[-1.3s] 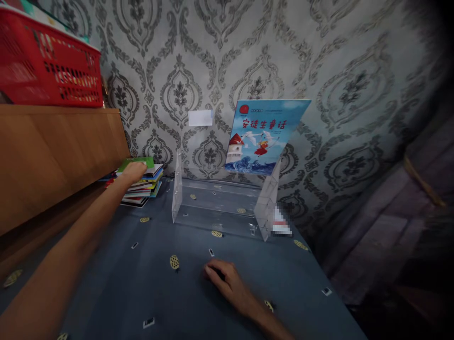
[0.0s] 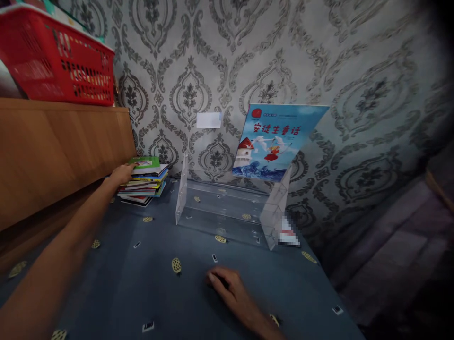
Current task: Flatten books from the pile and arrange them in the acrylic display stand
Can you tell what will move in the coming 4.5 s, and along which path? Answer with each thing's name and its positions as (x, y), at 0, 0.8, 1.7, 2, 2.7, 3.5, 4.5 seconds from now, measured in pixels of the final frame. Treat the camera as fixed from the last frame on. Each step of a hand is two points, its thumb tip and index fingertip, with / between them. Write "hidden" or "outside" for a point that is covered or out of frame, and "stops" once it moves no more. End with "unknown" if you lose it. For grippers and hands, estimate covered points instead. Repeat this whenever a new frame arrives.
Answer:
green Journey to the West book: (143, 163) (142, 166) (134, 174) (131, 182) (134, 206) (141, 253) (207, 308)
left hand: (130, 175)/(136, 165) (129, 176)/(131, 172) (138, 182)/(144, 175) (134, 195)/(142, 189) (138, 222)/(146, 209) (148, 269)/(160, 250) (177, 274)/(167, 266)
right hand: (208, 273)/(208, 287) (208, 273)/(207, 286) (207, 275)/(206, 286) (207, 275)/(205, 286) (207, 276)/(205, 286) (205, 277)/(204, 287) (222, 264)/(219, 267)

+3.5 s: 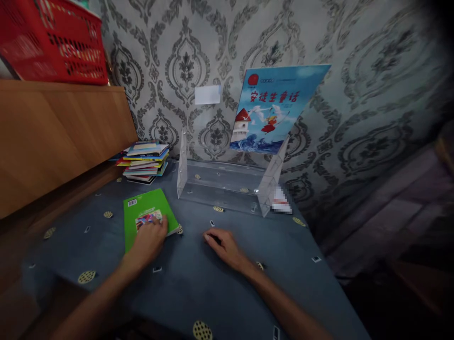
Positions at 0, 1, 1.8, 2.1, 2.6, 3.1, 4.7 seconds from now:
green Journey to the West book: (148, 218) (204, 256) (212, 257) (212, 257) (210, 257) (207, 304) (221, 257)
left hand: (156, 230)/(165, 217) (180, 234)/(172, 229) (188, 237)/(193, 227) (216, 255)/(218, 235) (194, 234)/(193, 219) (188, 271)/(191, 244) (190, 268)/(176, 272)
right hand: (204, 235)/(203, 243) (219, 225)/(216, 228) (228, 248)/(230, 227) (230, 248)/(231, 227) (230, 247)/(233, 229) (238, 303)/(237, 264) (262, 261)/(255, 254)

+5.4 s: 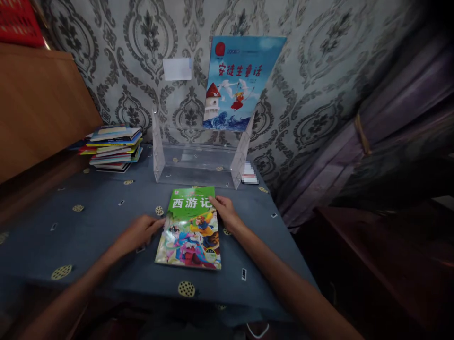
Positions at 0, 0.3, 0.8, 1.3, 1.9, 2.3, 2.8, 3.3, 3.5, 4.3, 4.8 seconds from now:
left hand: (169, 219)/(157, 234) (173, 203)/(176, 200) (176, 200)/(181, 192) (176, 199)/(180, 192) (175, 200)/(178, 193) (173, 203)/(175, 193) (173, 202)/(175, 194) (174, 200)/(176, 194) (176, 201)/(178, 193) stops
right hand: (207, 195)/(208, 203) (212, 198)/(214, 200) (189, 208)/(189, 194) (201, 205)/(202, 193) (201, 205)/(202, 193) (201, 205)/(202, 193) (201, 204)/(202, 192) (201, 204)/(202, 192) (201, 203)/(202, 192) (182, 258)/(179, 229) (161, 276)/(157, 244)

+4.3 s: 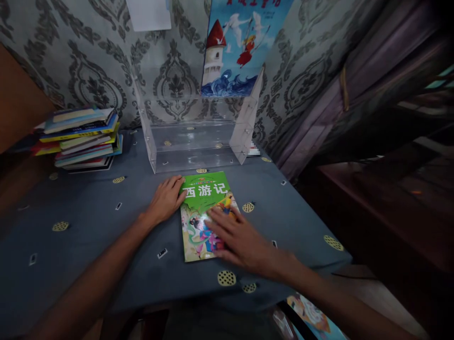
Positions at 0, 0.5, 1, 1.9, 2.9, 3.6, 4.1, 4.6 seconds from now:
green Journey to the West book: (209, 213) (211, 213) (211, 215) (205, 214) (193, 207) (196, 205) (197, 205) (201, 205)
left hand: (185, 191)/(186, 181) (185, 191)/(186, 181) (185, 191)/(185, 182) (207, 262)/(216, 229) (226, 203)/(218, 189) (229, 199)/(221, 190) stops
right hand: (212, 252)/(199, 222) (198, 280)/(181, 246) (217, 198)/(211, 183) (228, 178)/(219, 177) (238, 175)/(227, 179) (240, 175)/(229, 178) (245, 172)/(233, 177) (253, 175)/(237, 176)

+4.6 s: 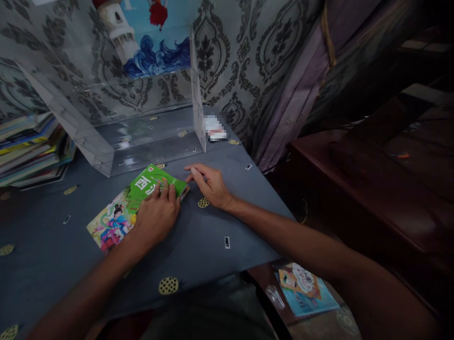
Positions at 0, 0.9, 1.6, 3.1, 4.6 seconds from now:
green Journey to the West book: (138, 210) (138, 209) (138, 214) (134, 215) (130, 219)
left hand: (178, 197)/(174, 186) (178, 199)/(174, 186) (170, 200)/(168, 190) (150, 258)/(159, 231) (141, 241)/(152, 222)
right hand: (191, 168)/(180, 170) (189, 171)/(185, 181) (183, 189)/(188, 193) (165, 192)/(158, 186) (153, 257)/(151, 258)

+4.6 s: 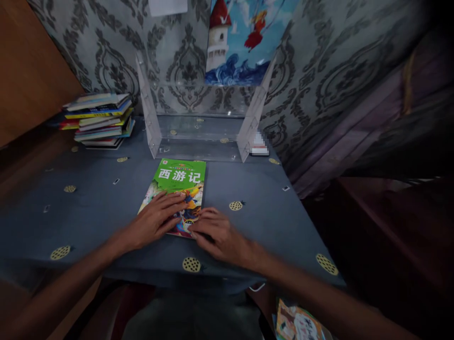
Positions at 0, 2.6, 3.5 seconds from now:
green Journey to the West book: (175, 195) (175, 195) (197, 168)
left hand: (178, 218)/(188, 205) (158, 175)/(160, 171) (173, 155)/(172, 160)
right hand: (191, 233)/(186, 234) (189, 203)/(198, 177) (237, 156)/(224, 155)

